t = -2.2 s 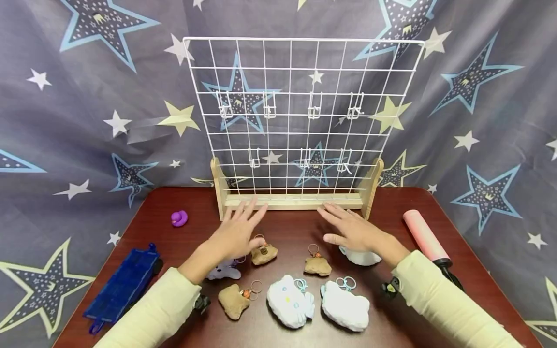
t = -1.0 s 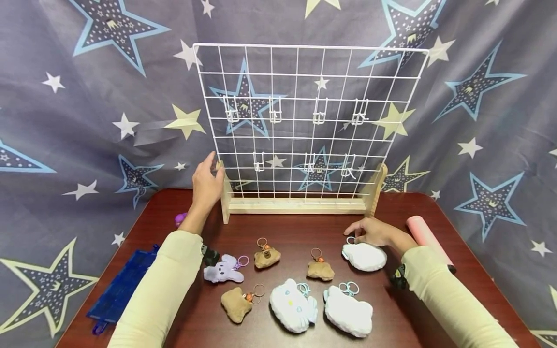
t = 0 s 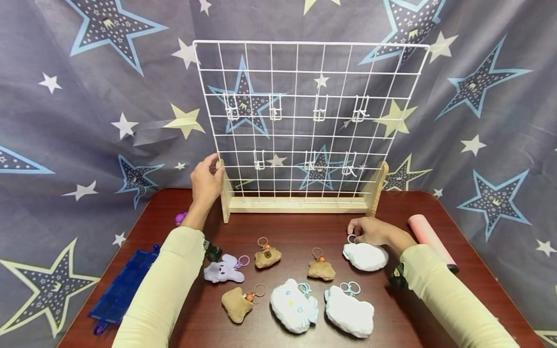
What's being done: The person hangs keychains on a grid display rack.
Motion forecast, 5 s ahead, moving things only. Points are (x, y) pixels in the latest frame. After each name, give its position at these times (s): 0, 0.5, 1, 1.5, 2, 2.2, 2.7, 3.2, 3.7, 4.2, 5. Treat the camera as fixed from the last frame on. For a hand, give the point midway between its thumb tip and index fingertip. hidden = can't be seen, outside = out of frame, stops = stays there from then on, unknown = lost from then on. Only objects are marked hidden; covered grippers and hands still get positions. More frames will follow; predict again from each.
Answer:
white plush keychain with blue ring: (366, 256) (366, 255) (366, 255) (364, 252) (358, 243) (354, 229) (365, 211) (366, 186) (368, 161) (363, 154) (355, 155)
right hand: (347, 238) (348, 236) (349, 230) (353, 226) (355, 218) (356, 212) (368, 188) (370, 155) (368, 127) (365, 121) (366, 127)

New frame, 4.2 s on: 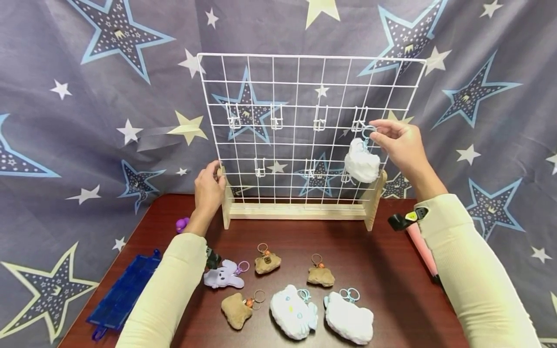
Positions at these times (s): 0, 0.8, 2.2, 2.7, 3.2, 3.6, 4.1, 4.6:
right hand: (363, 129) (364, 135) (362, 198) (356, 221) (347, 246) (345, 264) (346, 282) (346, 289)

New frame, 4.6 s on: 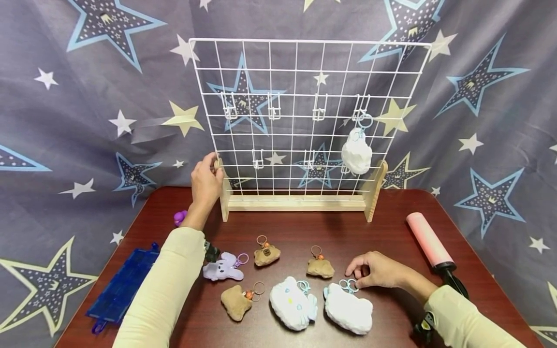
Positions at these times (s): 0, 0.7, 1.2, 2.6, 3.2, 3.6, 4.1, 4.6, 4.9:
white cat plush keychain with blue ring: (348, 308) (348, 308) (349, 307) (345, 236) (340, 207) (332, 182) (324, 157) (319, 149) (320, 149)
right hand: (346, 281) (352, 280) (348, 275) (344, 217) (339, 181) (330, 152) (323, 122) (320, 116) (321, 115)

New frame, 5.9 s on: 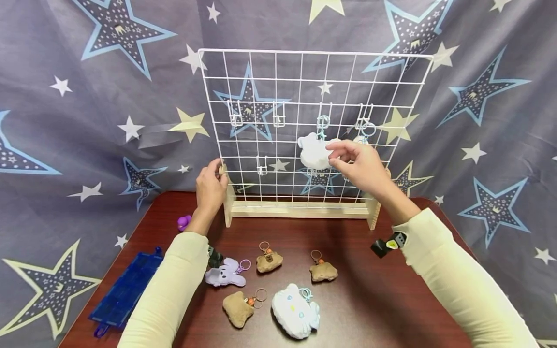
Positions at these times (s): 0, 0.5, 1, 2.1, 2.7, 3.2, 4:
right hand: (322, 156) (316, 181) (314, 204) (312, 247) (311, 253) (314, 253) (312, 243)

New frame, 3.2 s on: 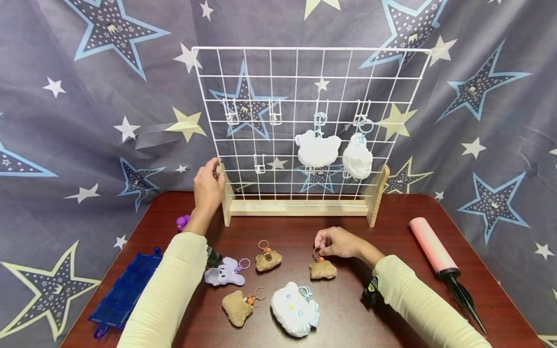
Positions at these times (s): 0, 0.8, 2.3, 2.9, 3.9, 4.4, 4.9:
brown plush keychain with orange bead: (323, 270) (319, 263) (301, 223) (288, 197) (276, 153) (278, 150) (275, 148)
right hand: (314, 252) (311, 241) (299, 203) (288, 175) (272, 125) (271, 124) (277, 127)

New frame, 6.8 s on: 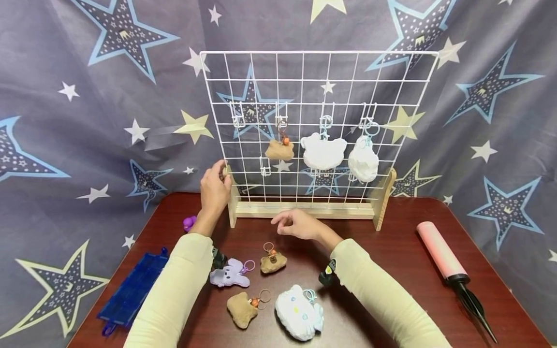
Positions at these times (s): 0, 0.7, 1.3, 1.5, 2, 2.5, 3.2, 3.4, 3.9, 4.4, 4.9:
brown plush keychain with dark patch: (273, 263) (273, 263) (273, 262) (273, 262) (273, 260) (272, 258) (271, 238) (268, 220) (261, 199) (245, 174) (238, 158)
right hand: (270, 227) (265, 243) (264, 246) (265, 246) (265, 242) (266, 238) (263, 215) (261, 207) (256, 181) (243, 152) (235, 132)

